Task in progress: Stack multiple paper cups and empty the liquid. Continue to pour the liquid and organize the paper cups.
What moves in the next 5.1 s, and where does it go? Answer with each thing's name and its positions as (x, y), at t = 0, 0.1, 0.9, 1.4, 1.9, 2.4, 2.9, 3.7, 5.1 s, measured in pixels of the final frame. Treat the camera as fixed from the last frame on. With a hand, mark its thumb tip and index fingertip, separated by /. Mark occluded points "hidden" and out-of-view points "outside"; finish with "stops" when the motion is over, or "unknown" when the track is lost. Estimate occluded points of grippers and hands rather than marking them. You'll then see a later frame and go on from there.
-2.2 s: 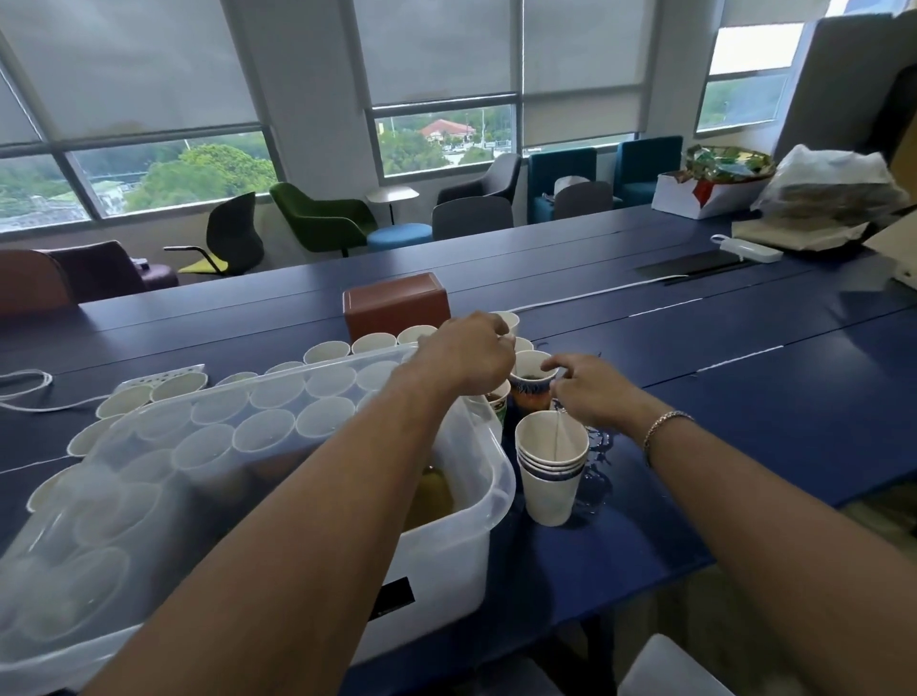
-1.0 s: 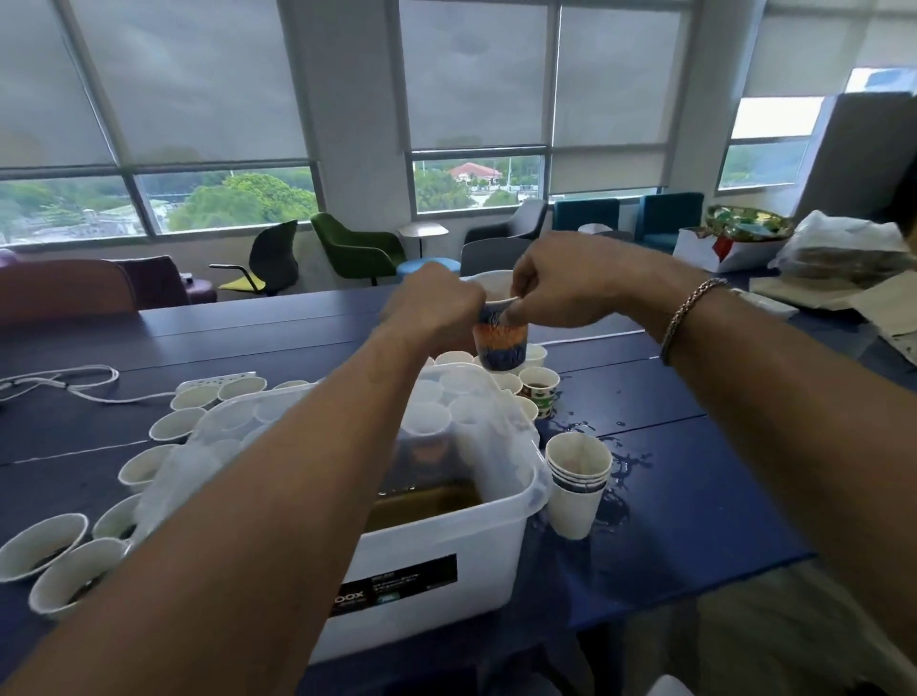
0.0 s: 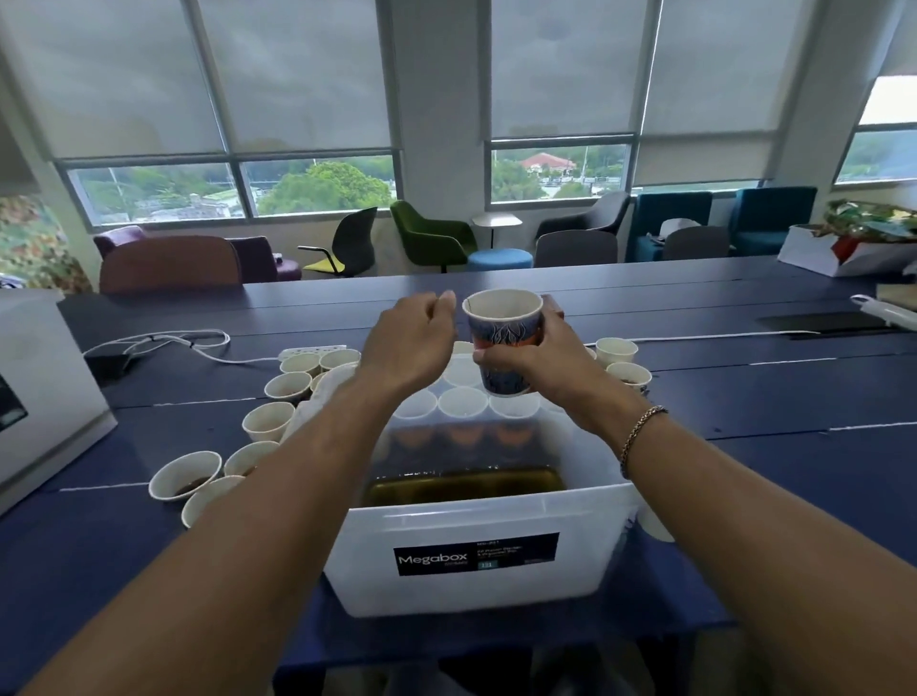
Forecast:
blue and orange paper cup: (504, 339) (512, 349) (507, 379) (505, 392) (508, 384) (508, 372) (509, 370) (504, 366) (708, 376)
left hand: (447, 285)/(451, 323) (441, 312)/(441, 341) (418, 371)/(429, 347) (424, 368)/(430, 347) (426, 368)/(429, 348) (427, 369)/(430, 349) (429, 369)/(429, 347) (430, 371)/(429, 347) (702, 334)/(685, 316)
right hand: (478, 351)/(512, 303) (481, 357)/(511, 311) (493, 419)/(510, 353) (496, 435)/(507, 369) (497, 424)/(512, 355) (504, 408)/(515, 339) (507, 405)/(515, 334) (512, 396)/(504, 325) (677, 390)/(725, 336)

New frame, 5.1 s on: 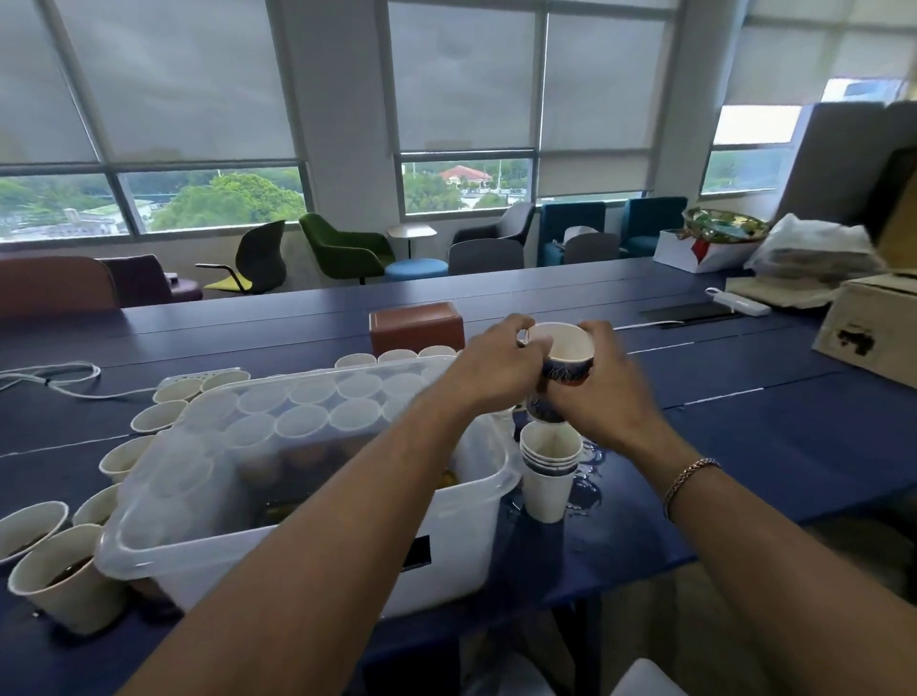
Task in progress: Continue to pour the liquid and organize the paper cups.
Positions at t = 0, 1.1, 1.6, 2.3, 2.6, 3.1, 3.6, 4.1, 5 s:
blue and orange paper cup: (559, 366) (553, 432) stops
green and black patterned paper cup: hidden (517, 379) (523, 368) (459, 307) (413, 333) (386, 368) (392, 385) (394, 391) (400, 373)
left hand: (546, 329)/(537, 314) (489, 358)/(479, 377) (490, 340)/(486, 350) (436, 272)/(430, 291) (376, 296)/(384, 324) (297, 359)/(306, 364) (303, 375)/(307, 362) (307, 382)/(306, 361) (312, 387)/(306, 362)
right hand: (532, 381)/(569, 329) (529, 378)/(518, 374) (536, 364)/(534, 373) (451, 291)/(484, 262) (384, 340)/(410, 303) (359, 395)/(383, 335) (374, 423)/(383, 358) (378, 427)/(386, 362) (392, 408)/(393, 339)

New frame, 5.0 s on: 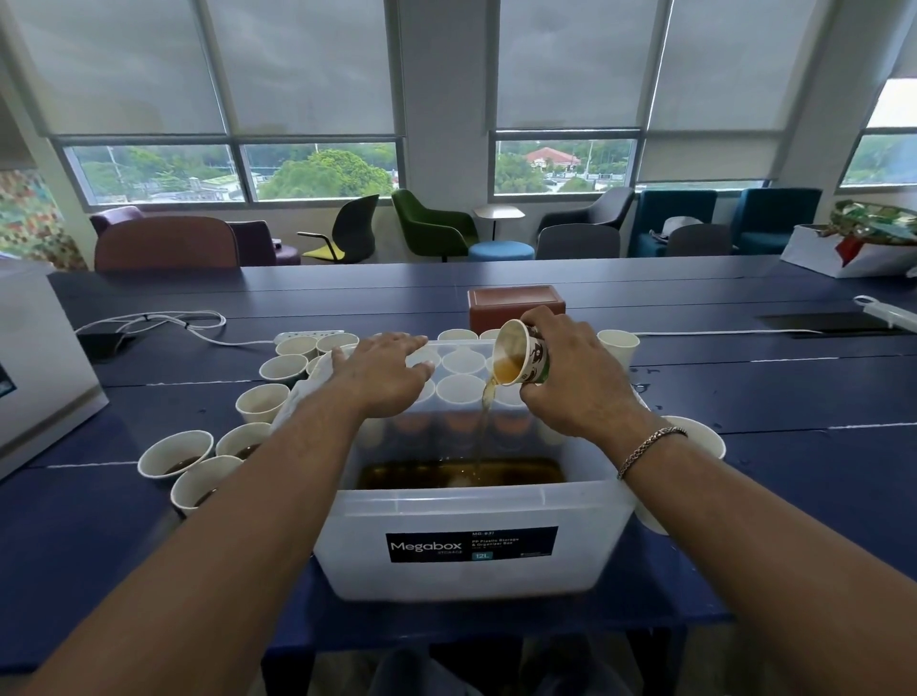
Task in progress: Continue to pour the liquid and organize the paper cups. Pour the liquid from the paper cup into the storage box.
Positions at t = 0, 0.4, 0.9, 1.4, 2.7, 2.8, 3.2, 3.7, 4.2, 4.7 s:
green and black patterned paper cup: (520, 353) (519, 354) (507, 354) (528, 328) (692, 439) stops
plain white paper cup: (618, 349) (618, 349) (618, 349) (618, 349) (618, 349) (618, 347) (619, 351) (652, 294) (549, 306) (510, 319)
left hand: (433, 357)/(425, 331) (432, 356)/(425, 330) (433, 356)/(425, 330) (441, 347)/(433, 329) (613, 303)/(608, 305) (607, 297)/(602, 299) (609, 306)/(602, 305) (612, 268)/(607, 286) (524, 261)/(520, 273) (459, 261)/(464, 292)
right hand: (515, 388)/(523, 316) (517, 387)/(519, 314) (508, 390)/(496, 317) (508, 356)/(542, 290) (634, 348)/(628, 342) (635, 346)/(623, 333) (638, 350)/(633, 354) (666, 269)/(671, 275) (556, 274)/(563, 236) (479, 331)/(508, 279)

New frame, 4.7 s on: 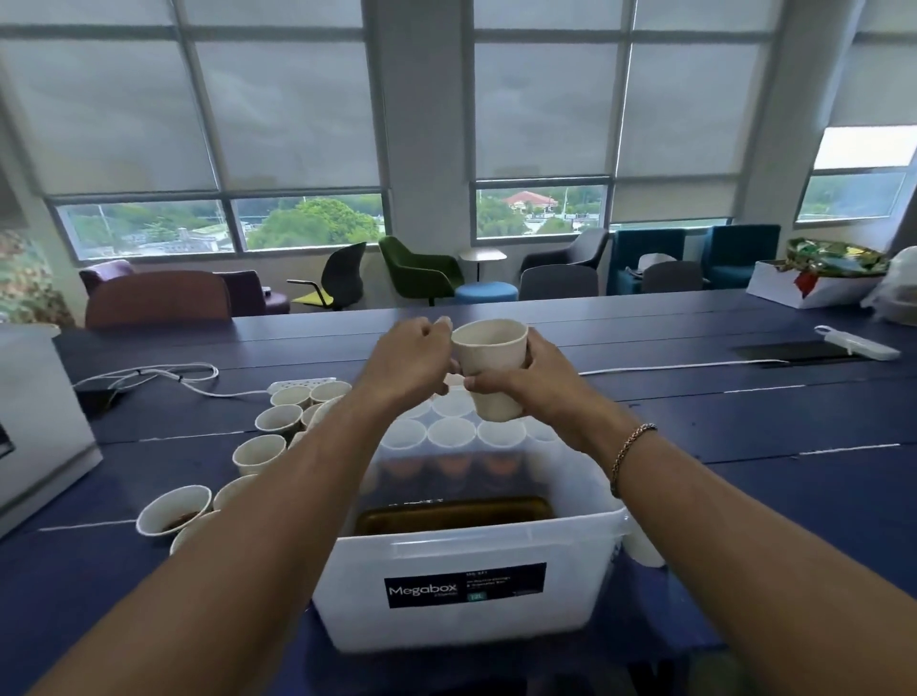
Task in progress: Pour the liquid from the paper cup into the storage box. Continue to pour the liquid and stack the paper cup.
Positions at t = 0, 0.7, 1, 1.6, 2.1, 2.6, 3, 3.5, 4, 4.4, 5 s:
plain white paper cup: (493, 367) (506, 396) (498, 414) (500, 421) (503, 401) (500, 392) (523, 378) (664, 387) (664, 433) (668, 444) (664, 454)
left hand: (445, 318)/(450, 345) (419, 399)/(419, 377) (421, 404)/(417, 377) (421, 406)/(415, 379) (421, 406)/(415, 378) (421, 407)/(415, 380) (456, 358)/(461, 350) (644, 348)/(639, 335) (630, 374)/(619, 367) (627, 363)/(618, 360) (604, 364)/(600, 365)
right hand: (466, 381)/(490, 332) (487, 430)/(506, 372) (487, 452)/(495, 388) (492, 454)/(500, 391) (507, 430)/(502, 365) (510, 432)/(498, 361) (504, 408)/(534, 347) (637, 389)/(671, 335) (639, 437)/(662, 389) (641, 431)/(661, 381) (609, 409)/(604, 422)

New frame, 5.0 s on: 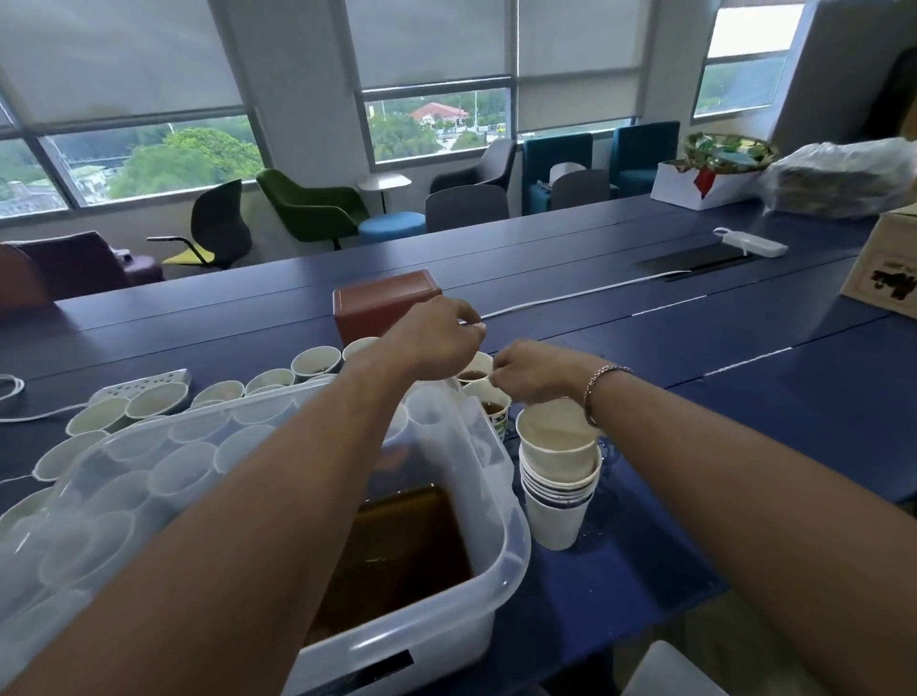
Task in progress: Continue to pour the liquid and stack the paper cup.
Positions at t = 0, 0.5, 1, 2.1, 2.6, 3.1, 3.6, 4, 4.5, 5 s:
green and black patterned paper cup: (491, 410) (484, 400) (484, 334) (293, 413) (324, 416) (331, 421) (335, 427) (339, 404) (330, 399) (307, 399)
left hand: (485, 323)/(484, 322) (467, 325)/(465, 325) (451, 295)/(432, 319) (196, 419)/(215, 395) (209, 445)/(216, 390) (216, 446)/(217, 391) stops
right hand: (500, 375)/(498, 389) (495, 405)/(485, 394) (501, 335)/(512, 328) (264, 437)/(299, 356) (322, 467)/(331, 376) (335, 473)/(330, 386) (347, 478)/(326, 395) (350, 453)/(328, 364) (344, 442)/(317, 351) (327, 444)/(280, 354)

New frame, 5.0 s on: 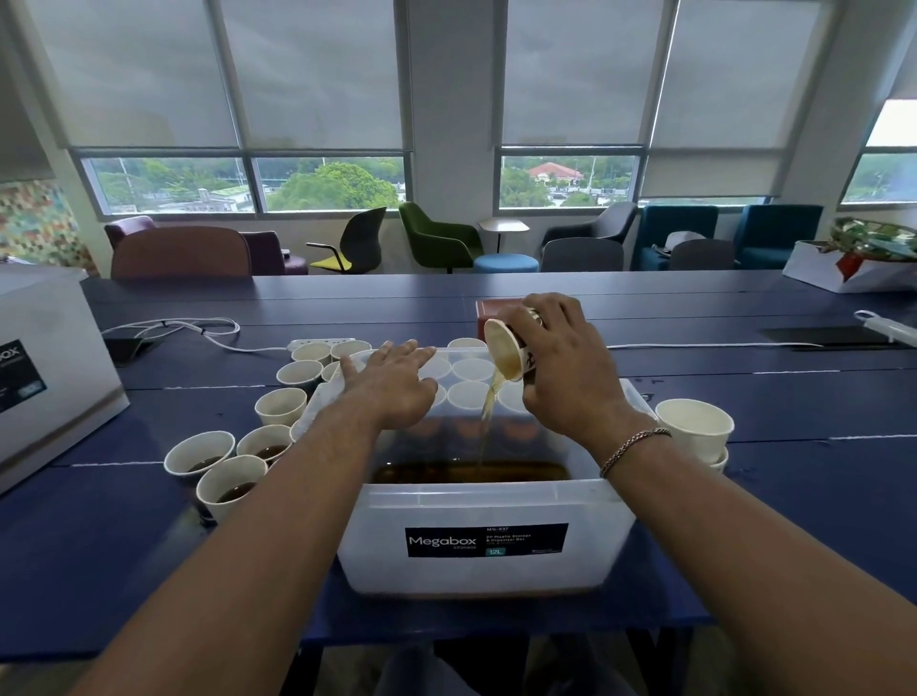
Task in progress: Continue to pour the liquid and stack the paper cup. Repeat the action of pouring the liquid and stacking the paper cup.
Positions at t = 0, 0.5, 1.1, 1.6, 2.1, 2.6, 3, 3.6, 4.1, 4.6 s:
green and black patterned paper cup: (512, 349) (509, 352) (684, 333) (703, 398) (701, 419) stops
green and black patterned paper cup: (625, 367) (625, 367) (625, 367) (625, 367) (625, 367) (601, 377) (619, 371) (603, 285) (521, 323) (513, 350)
left hand: (435, 374)/(433, 340) (434, 371)/(435, 343) (663, 290)/(654, 283) (671, 326)/(659, 327) (650, 316)/(644, 324) (604, 306)/(602, 312) (601, 315)/(598, 320) (578, 259)/(565, 281) (475, 279)/(486, 314) (437, 346)/(436, 336)
right hand: (514, 386)/(504, 312) (497, 380)/(520, 310) (647, 344)/(689, 283) (674, 400)/(706, 324) (650, 341)/(644, 347) (617, 386)/(610, 389) (635, 370)/(635, 372) (625, 277)/(616, 264) (492, 350)/(507, 311) (491, 385)/(518, 333)

